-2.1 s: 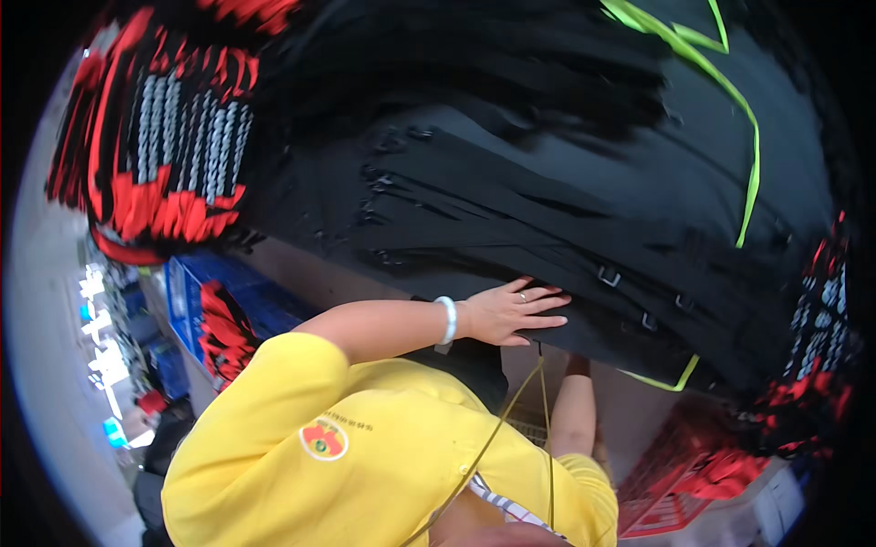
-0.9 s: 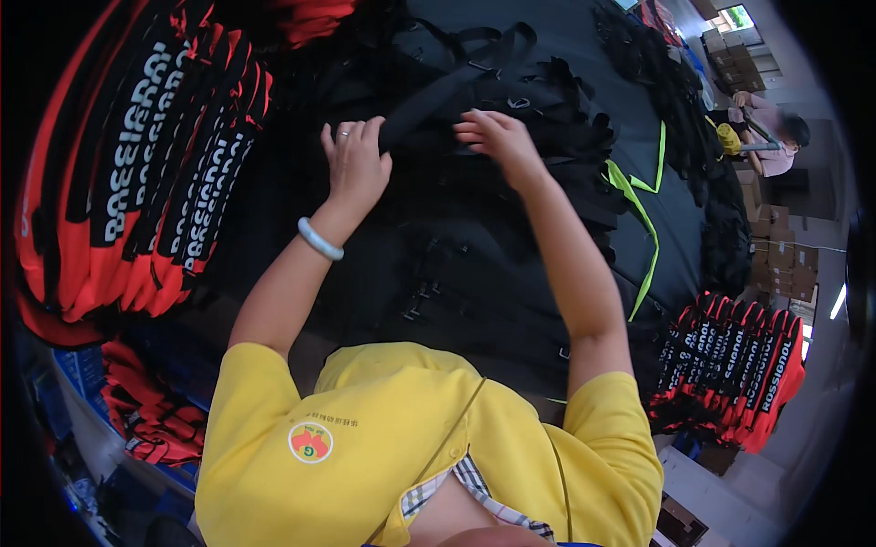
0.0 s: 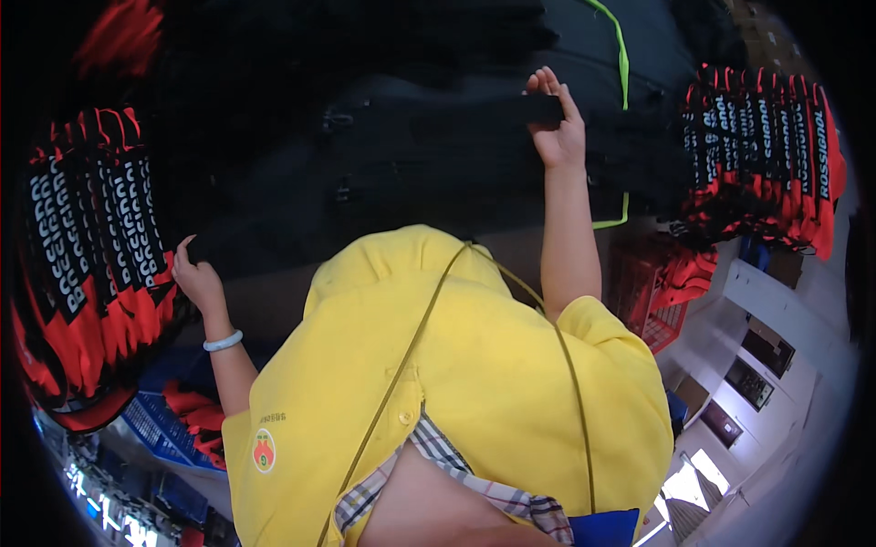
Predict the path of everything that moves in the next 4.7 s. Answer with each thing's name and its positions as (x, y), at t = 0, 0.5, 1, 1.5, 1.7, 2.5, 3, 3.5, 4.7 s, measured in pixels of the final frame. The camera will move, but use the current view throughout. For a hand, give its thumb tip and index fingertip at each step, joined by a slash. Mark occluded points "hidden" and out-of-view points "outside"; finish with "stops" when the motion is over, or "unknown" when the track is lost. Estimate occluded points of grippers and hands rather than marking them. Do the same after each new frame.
black shoulder strap with clips: (397, 126) (400, 178) (375, 182) (337, 186) (339, 187) (339, 192) (336, 196) (307, 230) (430, 153)
left hand: (197, 254)/(193, 233) (186, 239)/(183, 225) (200, 225)/(217, 203) (206, 231)/(196, 202) (209, 234)/(199, 197) (86, 238)/(91, 219) (96, 229)/(102, 216) (63, 252)/(69, 244) (103, 195)/(107, 192)
right hand: (567, 86)/(549, 71) (607, 140)/(592, 120) (595, 146)/(556, 133) (489, 170)/(491, 152) (517, 150)/(502, 156) (555, 160)/(536, 182) (530, 182)/(525, 179) (495, 212)/(455, 200) (647, 189)/(640, 177)

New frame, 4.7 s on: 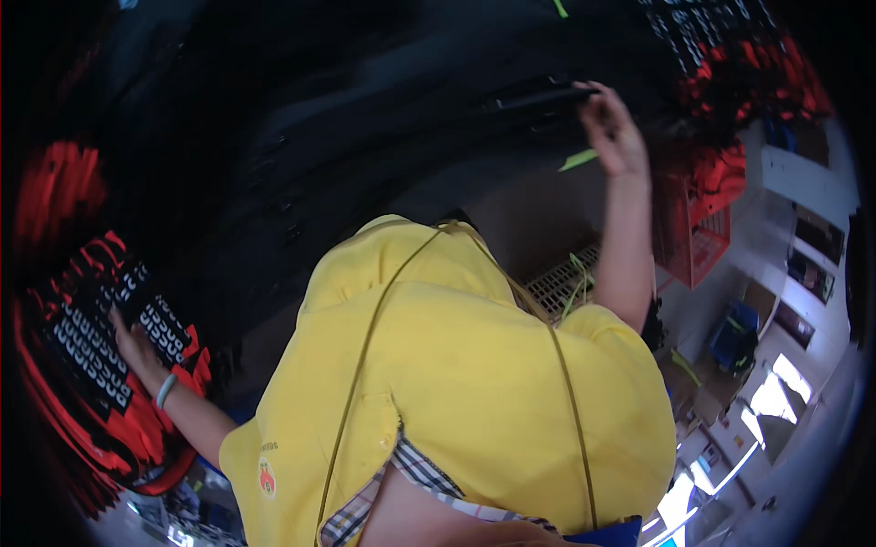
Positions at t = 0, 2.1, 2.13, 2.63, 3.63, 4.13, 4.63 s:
black shoulder strap with clips: hidden (327, 218) (328, 219) (310, 194) (303, 216) (305, 213) (312, 209)
small black thread snips: hidden hidden hidden (433, 263) (312, 207) (314, 202) (350, 194)
left hand: (117, 301)/(121, 295) (328, 251)/(285, 214) (329, 254)/(285, 217) (305, 233)/(279, 194) (298, 235)/(256, 215) (300, 231)/(256, 212) (307, 235)/(264, 212)
right hand: (616, 98)/(604, 88) (329, 220)/(327, 207) (327, 224)/(325, 210) (411, 237)/(403, 245) (318, 222)/(333, 211) (313, 217)/(330, 204) (352, 205)/(364, 196)

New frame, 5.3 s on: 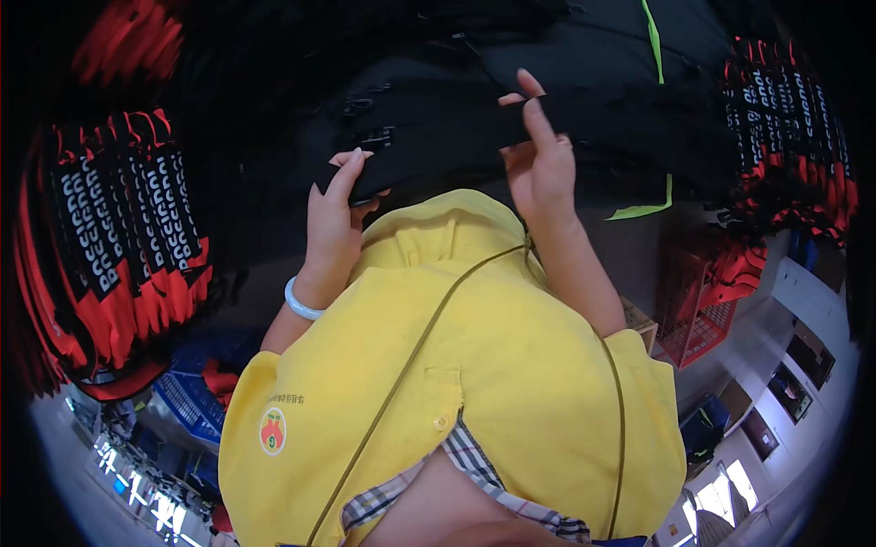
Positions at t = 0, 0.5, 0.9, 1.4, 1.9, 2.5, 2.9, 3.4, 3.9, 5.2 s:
black shoulder strap with clips: (445, 148) (445, 142) (456, 163) (490, 152) (537, 158) (512, 174) (471, 196) (473, 189) (567, 190) (533, 150)
left hand: (356, 156)/(370, 153) (258, 163)/(265, 148) (225, 183)/(224, 157) (259, 155)/(257, 136) (318, 156)/(324, 167) (389, 164)/(377, 125) (389, 161)/(381, 124) (389, 157)/(378, 120) (386, 156)/(370, 120) (391, 166)/(392, 134)
right hand: (535, 103)/(521, 75) (649, 136)/(633, 127) (728, 231)/(718, 218) (759, 213)/(754, 207) (727, 110)/(747, 116) (599, 199)/(604, 200) (531, 215)/(518, 218) (565, 214)/(559, 207) (748, 226)/(749, 233) (695, 113)/(698, 103)

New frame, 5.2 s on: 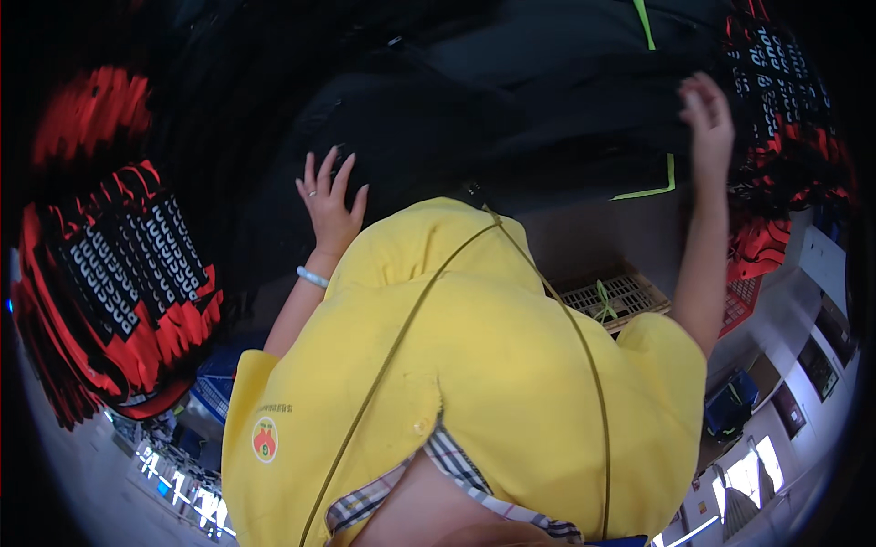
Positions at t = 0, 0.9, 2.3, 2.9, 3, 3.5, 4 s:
black shoulder strap with clips: (506, 150) (487, 169) (518, 133) (523, 139) (529, 141) hidden hidden
black shoulder strap with clips: hidden hidden hidden hidden hidden (396, 50) (355, 163)
left hand: (361, 187)/(354, 158) (341, 190)/(326, 168) (221, 206)/(229, 210) (304, 191)/(308, 192) (304, 196)/(302, 196) (333, 140)/(345, 129) (286, 146)/(312, 117)
right hand: (690, 90)/(694, 76) (517, 187)/(520, 182) (779, 129)/(780, 135) (739, 104)/(763, 127) (739, 65)/(764, 65) (392, 57)/(388, 43) (431, 167)/(412, 158)

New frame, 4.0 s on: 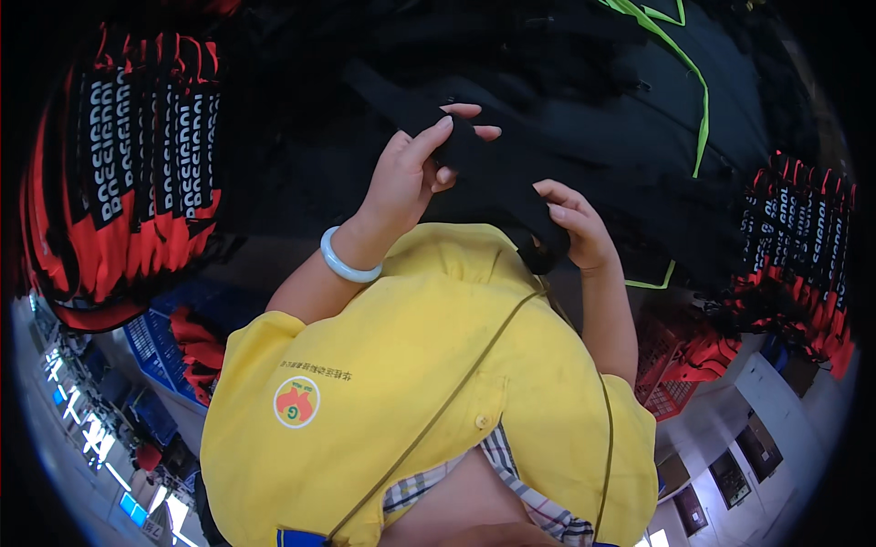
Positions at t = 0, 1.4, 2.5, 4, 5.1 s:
black shoulder strap with clips: (493, 171) (460, 166) (551, 205) stops
left hand: (446, 119)/(478, 109) (220, 137)/(223, 124) (334, 137)/(339, 137) (460, 210)/(477, 151) (466, 177)/(462, 134)
right hand: (550, 208)/(530, 192) (678, 240)/(675, 204) (752, 292)/(750, 284) (667, 234)/(693, 236) (697, 206)/(711, 210)

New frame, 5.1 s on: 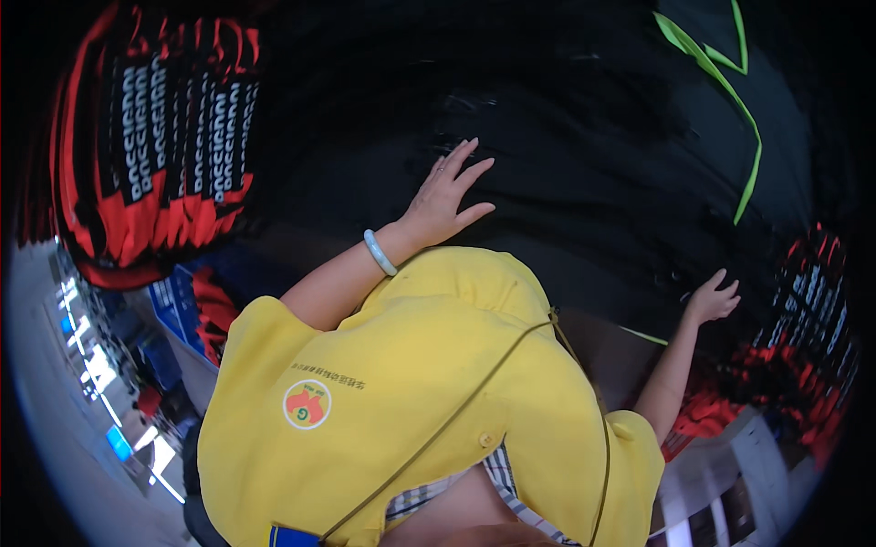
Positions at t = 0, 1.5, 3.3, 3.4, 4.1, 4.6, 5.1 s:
black shoulder strap with clips: hidden (505, 213) (526, 237) (526, 241) (616, 352) (650, 311) (582, 221)
left hand: (487, 207)/(490, 161) (352, 156)/(383, 162) (280, 151)/(283, 134) (266, 167)/(269, 150) (524, 325)/(572, 243) (565, 323)/(586, 303) (335, 177)/(351, 158)
right hand: (724, 266)/(738, 273) (697, 268)/(694, 272) (761, 367)/(762, 358) (773, 384)/(774, 377) (735, 449)/(733, 416) unknown

